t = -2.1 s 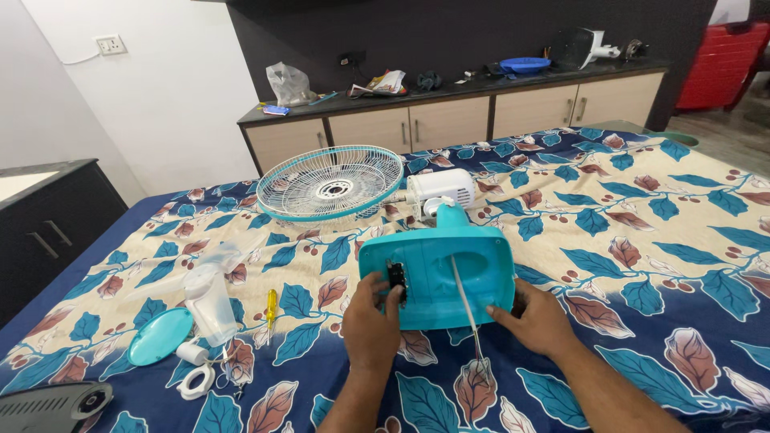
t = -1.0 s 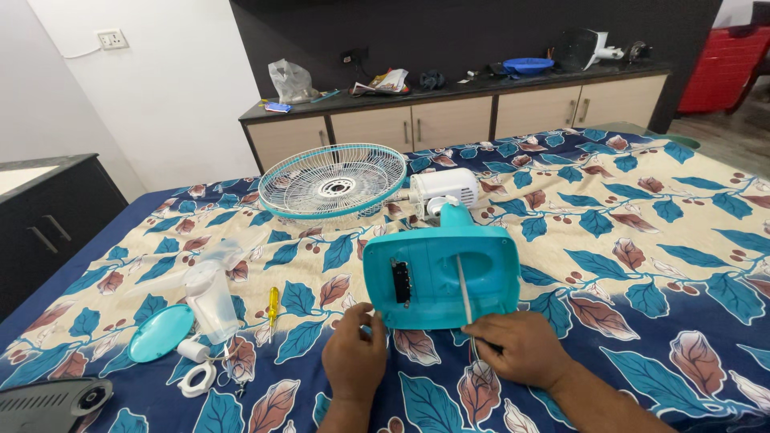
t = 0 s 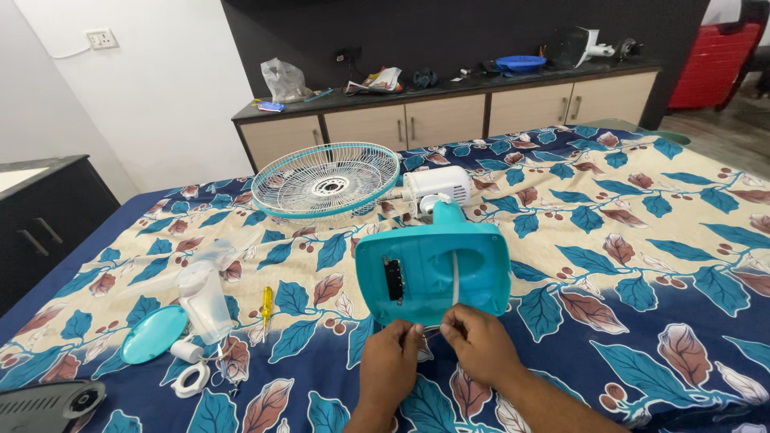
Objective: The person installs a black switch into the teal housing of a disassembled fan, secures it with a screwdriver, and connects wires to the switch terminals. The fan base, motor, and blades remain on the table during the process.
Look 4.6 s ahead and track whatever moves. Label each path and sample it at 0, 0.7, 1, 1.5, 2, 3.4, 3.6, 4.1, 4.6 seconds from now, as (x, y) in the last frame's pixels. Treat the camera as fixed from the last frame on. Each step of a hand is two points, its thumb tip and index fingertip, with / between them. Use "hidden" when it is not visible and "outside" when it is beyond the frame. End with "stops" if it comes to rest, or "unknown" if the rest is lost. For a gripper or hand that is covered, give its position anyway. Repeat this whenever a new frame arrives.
left hand: (419, 325)/(418, 337) (410, 321)/(409, 323) (415, 327)/(415, 331) (409, 321)/(411, 337) (434, 339)/(423, 335) (429, 339)/(428, 331) (424, 334)/(422, 335) (415, 326)/(410, 340) (426, 339)/(418, 317)

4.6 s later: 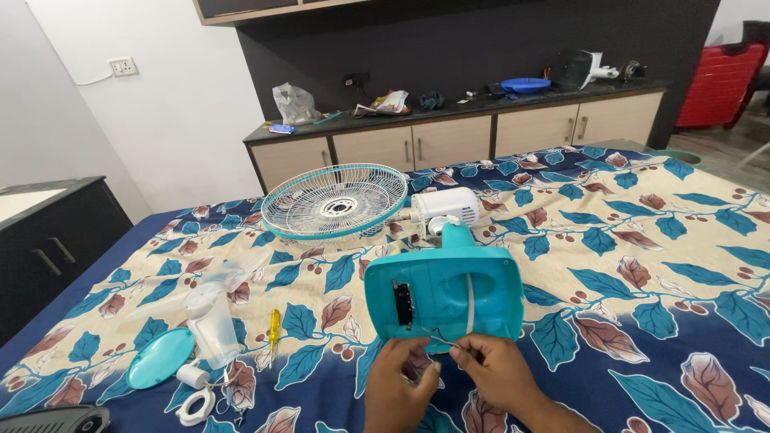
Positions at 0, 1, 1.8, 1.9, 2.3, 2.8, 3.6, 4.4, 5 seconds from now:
white sleeved fan cable with wire ends: (470, 325) (466, 329) (468, 326) (466, 325) (466, 323) (467, 323) (467, 321) (467, 319) (479, 310)
short loose white wire: hidden hidden hidden hidden hidden hidden (241, 406) (378, 339) (395, 356)
left hand: (433, 367)/(425, 343) (418, 349)/(414, 366) (432, 358)/(426, 362) (430, 357)/(423, 363) (378, 346)/(371, 360) (233, 389)/(228, 390) (244, 391)/(220, 400) (385, 362)/(374, 371) (430, 380)/(406, 386)
right hand: (453, 351)/(455, 359) (449, 358)/(452, 362) (450, 355)/(451, 356) (449, 355)/(451, 357) (447, 356)/(453, 353) (448, 357)/(453, 355) (448, 357)/(453, 355) (451, 350)/(454, 355) (461, 333)/(463, 345)

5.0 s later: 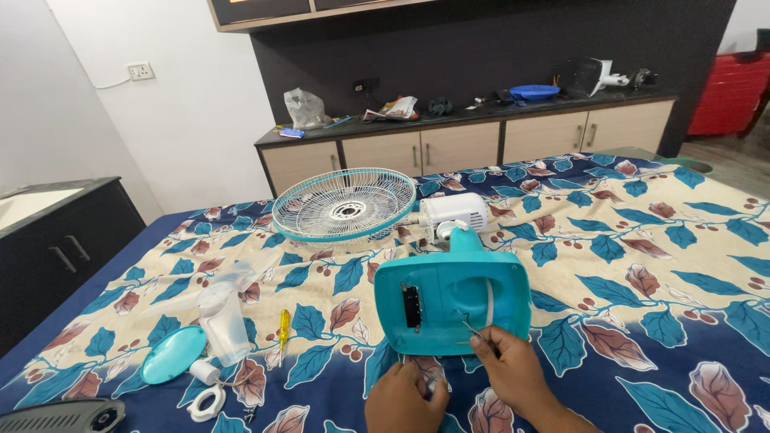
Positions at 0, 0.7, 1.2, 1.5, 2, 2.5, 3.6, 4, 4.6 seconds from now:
short loose white wire: (404, 360) (412, 374) (410, 382) (413, 368) (419, 344) (418, 350) (446, 368) (446, 367) (402, 361)
left hand: (439, 385)/(415, 390) (403, 389)/(425, 370) (408, 395)/(403, 386) (402, 382)/(400, 380) (417, 362)/(421, 373) (415, 369)/(420, 372) (456, 391)/(448, 401) (457, 390)/(450, 404) (403, 373)/(398, 380)

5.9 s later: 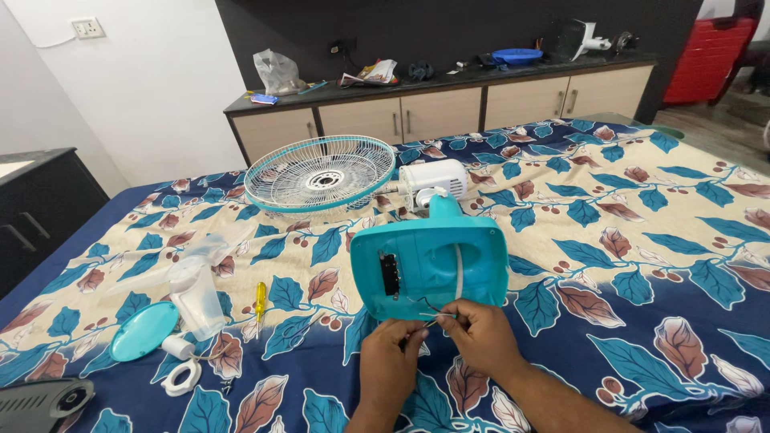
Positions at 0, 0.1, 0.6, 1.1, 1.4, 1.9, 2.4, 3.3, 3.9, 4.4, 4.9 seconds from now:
white sleeved fan cable with wire ends: (458, 290) (456, 291) (449, 299) (453, 298) (452, 296) (451, 299) (445, 302) (455, 294) stops
left hand: (425, 331)/(421, 325) (420, 329)/(417, 328) (412, 321)/(410, 336) (418, 326)/(415, 315) (419, 334)/(418, 325) (425, 331)/(420, 327) (418, 328)/(414, 331) (393, 310)/(394, 324) (400, 316)/(397, 320) (388, 312)/(393, 332) (416, 324)/(409, 325)
right hand: (438, 318)/(442, 318) (437, 320)/(440, 319) (435, 331)/(434, 318) (440, 332)/(438, 319) (438, 329)/(437, 318) (439, 332)/(436, 321) (437, 338)/(432, 326) (439, 326)/(438, 317) stops

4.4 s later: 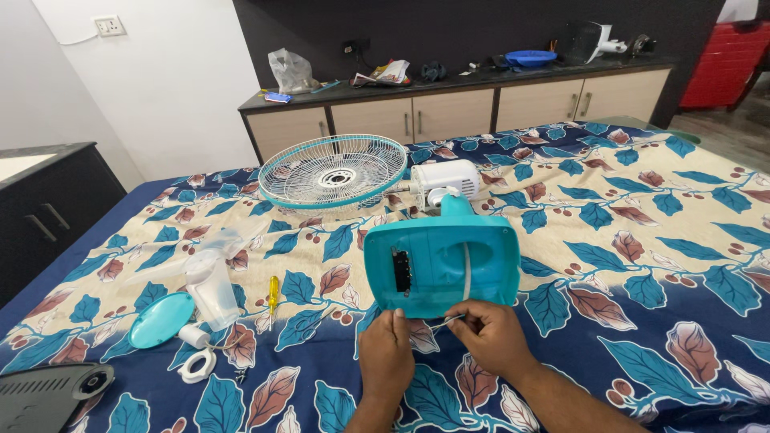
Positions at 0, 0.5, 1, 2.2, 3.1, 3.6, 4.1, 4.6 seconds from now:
left hand: (398, 309)/(402, 329) (426, 321)/(419, 322) (426, 322)/(422, 323) (430, 327)/(423, 309) (427, 325)/(423, 328) (418, 322)/(406, 304) (415, 321)/(413, 324) (403, 309)/(406, 320)
right hand: (449, 323)/(449, 318) (452, 320)/(452, 313) (448, 331)/(444, 314) (446, 327)/(445, 319) (438, 311)/(435, 302) (431, 321)/(433, 317) stops

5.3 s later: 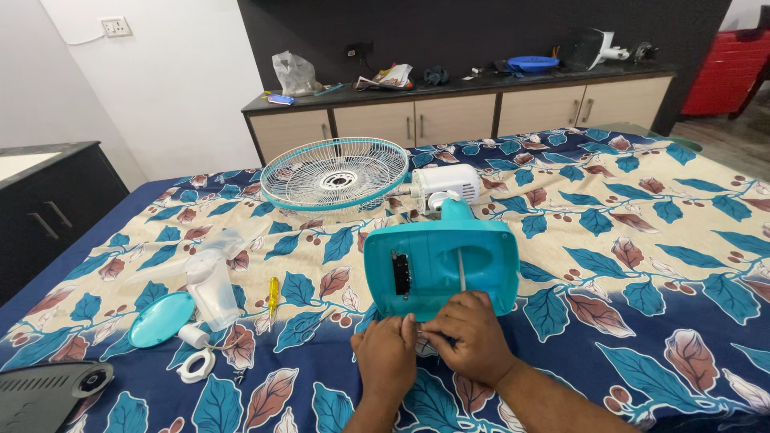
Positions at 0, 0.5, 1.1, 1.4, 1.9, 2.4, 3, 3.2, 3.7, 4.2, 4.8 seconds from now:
white sleeved fan cable with wire ends: (463, 285) (463, 286) (461, 287) (463, 286) (462, 286) (462, 286) (462, 262) stops
left hand: (412, 317)/(410, 335) (418, 324)/(414, 328) (410, 318)/(406, 336) (398, 312)/(402, 333) (411, 318)/(408, 329) (404, 314)/(402, 341) (393, 304)/(382, 293) (394, 305)/(390, 293) (399, 305)/(394, 291) stops
right hand: (426, 338)/(427, 332) (426, 335)/(431, 329) (429, 343)/(428, 337) (431, 333)/(431, 326) (428, 338)/(431, 332) (427, 332)/(430, 327) (422, 295)/(424, 293) (422, 303)/(427, 302) stops

